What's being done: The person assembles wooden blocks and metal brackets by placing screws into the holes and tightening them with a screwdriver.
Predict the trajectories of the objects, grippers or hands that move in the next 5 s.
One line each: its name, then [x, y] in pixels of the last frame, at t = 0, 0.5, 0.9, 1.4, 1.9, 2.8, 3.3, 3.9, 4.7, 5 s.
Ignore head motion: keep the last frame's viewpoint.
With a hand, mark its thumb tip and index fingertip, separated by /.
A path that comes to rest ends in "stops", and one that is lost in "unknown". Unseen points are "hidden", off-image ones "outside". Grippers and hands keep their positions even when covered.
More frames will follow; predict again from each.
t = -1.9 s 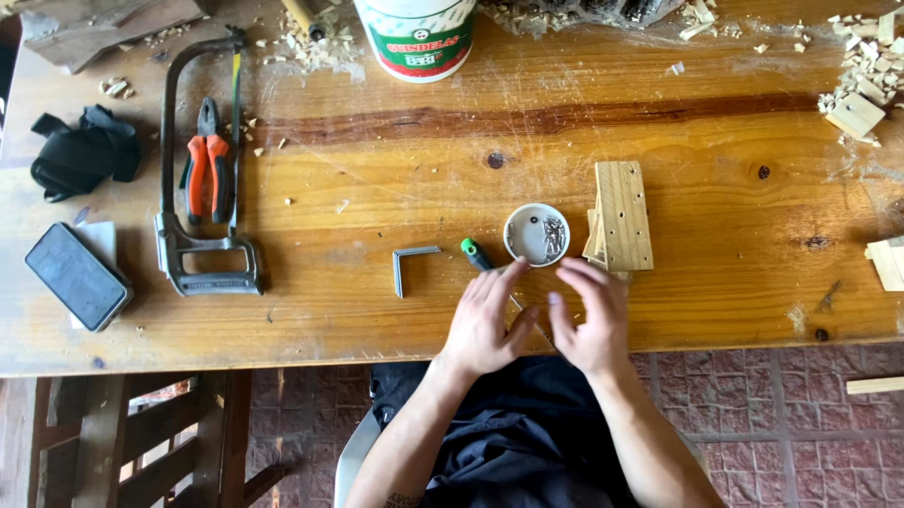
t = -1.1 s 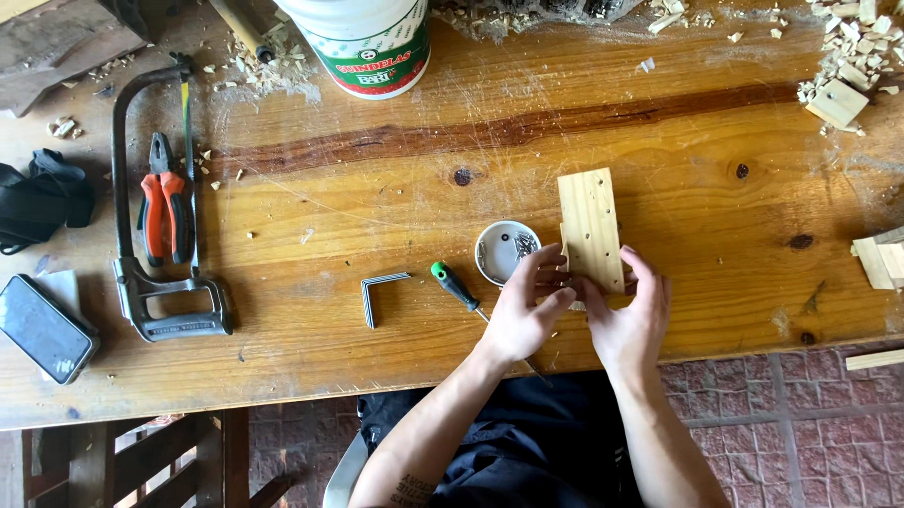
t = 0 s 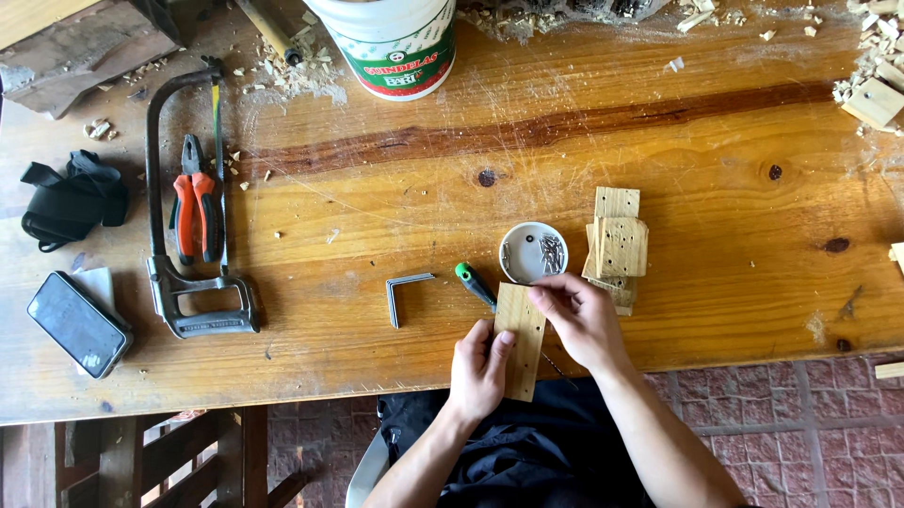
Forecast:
long wooden block with holes: [517, 341] [559, 314] [610, 282] [526, 324] [462, 352] [473, 354] [446, 354] [458, 335] [455, 345] [455, 345]
small square wooden block with holes: [623, 247] [623, 247] [633, 247] [571, 279] [515, 290] [475, 314] [441, 310] [463, 293] [459, 292] [463, 283]
green and black screwdriver: [487, 296] [487, 296] [487, 296] [487, 296] [487, 296] [487, 296] [485, 305] [492, 288] [445, 286] [445, 286]
metal L-bracket: hidden hidden hidden hidden hidden hidden hidden hidden [397, 318] [478, 337]
left hand: [505, 332]/[510, 343] [548, 305]/[539, 315] [596, 282]/[594, 276] [515, 319]/[508, 293] [460, 343]/[457, 316] [478, 342]/[476, 327] [448, 330]/[440, 332] [471, 316]/[441, 305] [388, 298]/[381, 302] [480, 292]/[464, 289]
right hand: [533, 291]/[532, 289] [598, 293]/[596, 277] [633, 273]/[647, 268] [583, 298]/[585, 281] [530, 299]/[528, 302] [463, 307]/[455, 280] [484, 304]/[488, 288] [502, 292]/[515, 283] [483, 309]/[484, 301] [473, 307]/[468, 299]

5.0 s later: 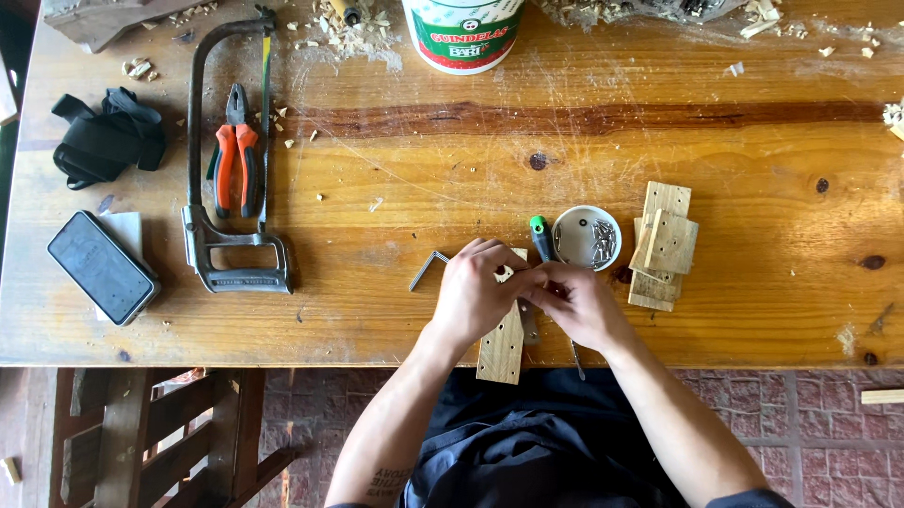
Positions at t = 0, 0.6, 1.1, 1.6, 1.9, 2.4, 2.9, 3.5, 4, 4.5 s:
long wooden block with holes: [501, 336] [501, 336] [501, 336] [501, 336] [511, 322] [507, 326] [531, 319] [522, 317] stops
small square wooden block with holes: [514, 264] [517, 264] [527, 270] [533, 272] [549, 265] [547, 263] [539, 260] [517, 256] [524, 251] [526, 251]
metal L-bracket: [528, 319] [546, 290] [547, 286] [551, 292] [567, 286] [563, 287] [549, 292] [525, 279] stops
left hand: [538, 272]/[521, 269] [515, 266]/[500, 248] [526, 263]/[521, 245] [531, 266]/[524, 250] [520, 322]/[495, 307] [505, 370]/[513, 332] [533, 373]/[527, 332] [531, 374]/[518, 335] stops
right hand: [524, 289]/[518, 281] [545, 284]/[543, 281] [548, 280]/[548, 263] [548, 281]/[542, 270] [564, 279]/[559, 274] [565, 281]/[559, 267] [552, 275]/[551, 265] [525, 266]/[527, 249] [531, 260]/[537, 243] [533, 264]/[542, 244]

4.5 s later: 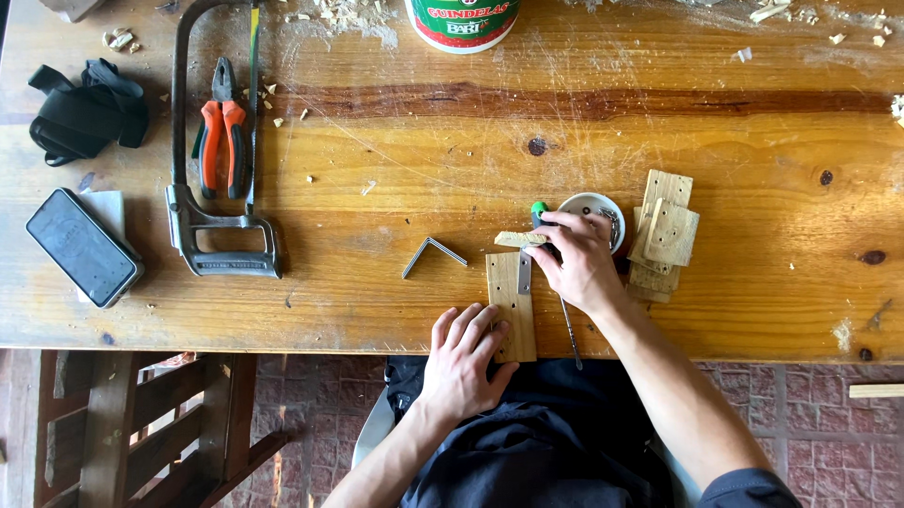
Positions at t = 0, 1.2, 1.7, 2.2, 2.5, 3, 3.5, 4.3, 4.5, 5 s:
small square wooden block with holes: [521, 238] [523, 238] [523, 238] [517, 242] [514, 248] [509, 261] [509, 260] [511, 266] stops
metal L-bracket: [524, 264] [523, 264] [524, 264] [520, 266] [518, 269] [512, 280] [513, 280] [519, 293] stops
left hand: [518, 365]/[504, 326] [517, 366]/[505, 326] [517, 366]/[505, 326] [517, 366]/[505, 326] [517, 366]/[506, 326] [517, 367]/[506, 326] [517, 366]/[507, 325] [490, 312]/[479, 285] [509, 303]/[507, 289] [516, 299]/[510, 285]
right hand: [528, 252]/[537, 231] [530, 249]/[540, 233] [529, 249]/[541, 233] [525, 252]/[535, 234] [521, 256]/[526, 240] [516, 268]/[516, 254] [515, 266]/[517, 254] [518, 279]/[520, 276] [513, 292]/[518, 285] [519, 287]/[519, 284]

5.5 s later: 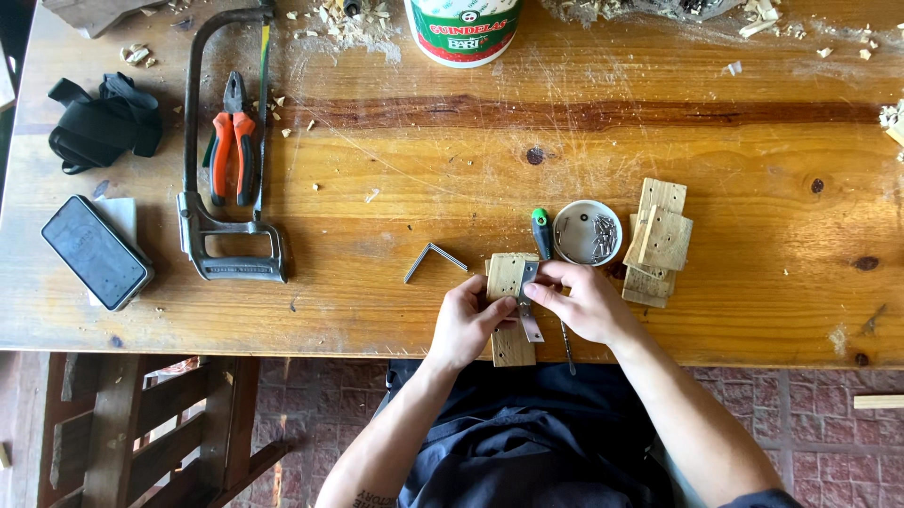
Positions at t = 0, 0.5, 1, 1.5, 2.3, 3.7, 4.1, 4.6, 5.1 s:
long wooden block with holes: [511, 326] [511, 326] [511, 326] [511, 326] [511, 326] [511, 326] [511, 326] [511, 326] [510, 306]
small square wooden block with holes: [511, 279] [505, 273] [511, 278] [514, 283] [508, 283] [510, 281] [511, 282] [513, 271] [516, 254]
metal L-bracket: [525, 302] [529, 284] [554, 300] [514, 292] [522, 304] [528, 302] [527, 303] [528, 300] [525, 273]
left hand: [515, 300]/[510, 294] [510, 296]/[507, 290] [519, 294]/[516, 292] [524, 304]/[517, 297] [522, 301]/[509, 302] [524, 301]/[520, 298] [522, 301]/[517, 297] [521, 297]/[518, 289] [517, 328]/[515, 308]
right hand: [529, 283]/[525, 290] [541, 278]/[547, 264] [565, 299]/[576, 290] [529, 319]/[540, 321] [527, 270]/[515, 247] [531, 264]/[516, 245] [533, 268]/[521, 251] [529, 275]/[525, 251] [527, 259]/[520, 240]

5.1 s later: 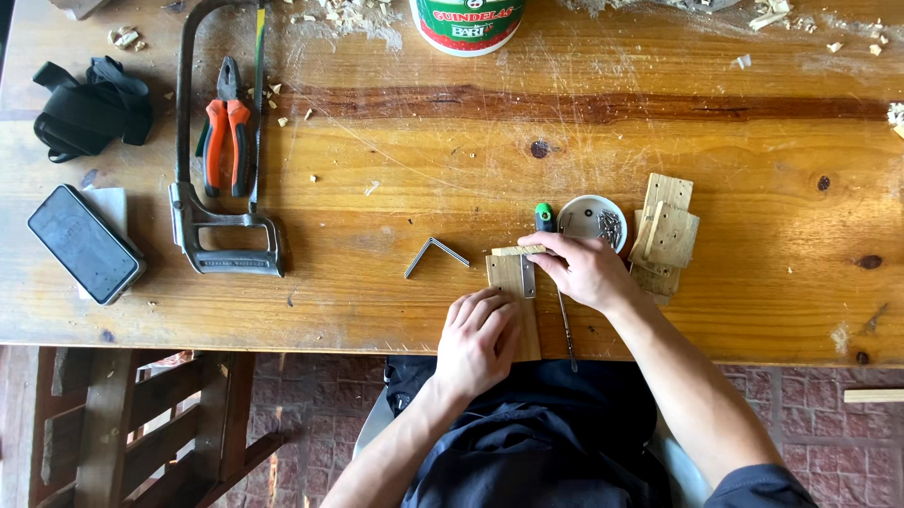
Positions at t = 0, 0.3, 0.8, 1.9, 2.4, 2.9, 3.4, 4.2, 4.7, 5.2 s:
long wooden block with holes: [514, 305] [513, 304] [512, 303] [516, 305] [526, 314] [506, 306] [509, 301] [508, 298] [512, 294] [525, 279]
small square wooden block with holes: [518, 250] [517, 243] [514, 239] [523, 236] [557, 228] [533, 243] [515, 243] [512, 243] [509, 197] [509, 197]
metal L-bracket: [527, 270] [526, 266] [523, 263] [525, 261] [553, 259] [536, 267] [525, 265] [522, 264] [525, 258] [530, 246]
left hand: [519, 326]/[517, 305] [517, 323]/[518, 317] [514, 325]/[519, 316] [510, 324]/[516, 316] [534, 341]/[535, 301] [523, 347]/[523, 312] [538, 340]/[516, 301] [541, 341]/[519, 290] [543, 337]/[526, 287] [548, 320]/[530, 272]
right hand: [529, 255]/[523, 236] [526, 252]/[521, 231] [527, 247]/[522, 227] [535, 248]/[534, 227] [575, 239]/[578, 220] [550, 253]/[547, 233] [527, 249]/[522, 230] [523, 249]/[516, 228] [540, 258]/[539, 215] [592, 239]/[588, 230]

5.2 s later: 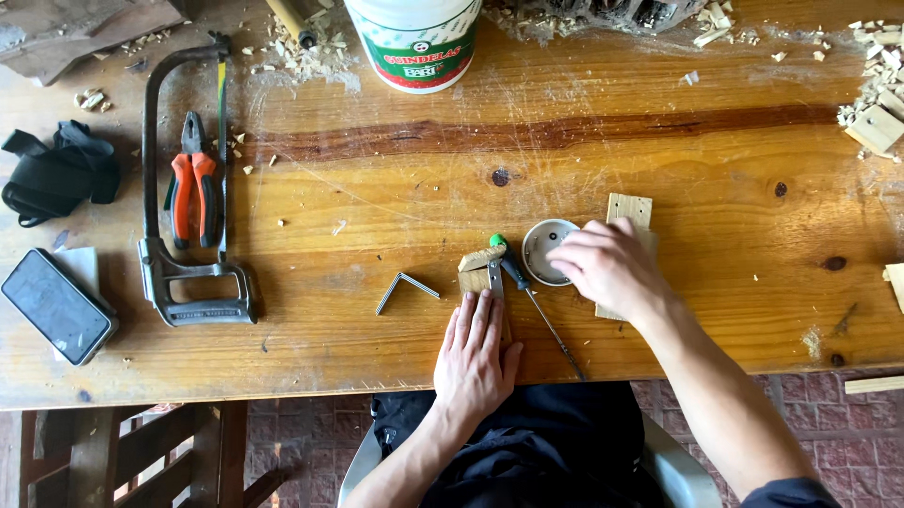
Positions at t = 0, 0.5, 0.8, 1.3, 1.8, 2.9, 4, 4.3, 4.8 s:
green and black screwdriver: [520, 282] [520, 282] [520, 282] [520, 282] [520, 282] [585, 292] [557, 287] [550, 300] [556, 284]
left hand: [519, 346]/[498, 299] [516, 331]/[498, 290] [500, 317]/[499, 294] [493, 308]/[497, 291] [493, 309]/[497, 291] [503, 292]/[500, 287] stops
right hand: [557, 262]/[552, 253] [535, 269]/[532, 261] [526, 260]/[535, 264] [505, 286]/[507, 290] [510, 294]/[520, 290] [547, 291]/[544, 283] [525, 296]/[515, 284] [517, 297]/[519, 293] [522, 294]/[516, 283]

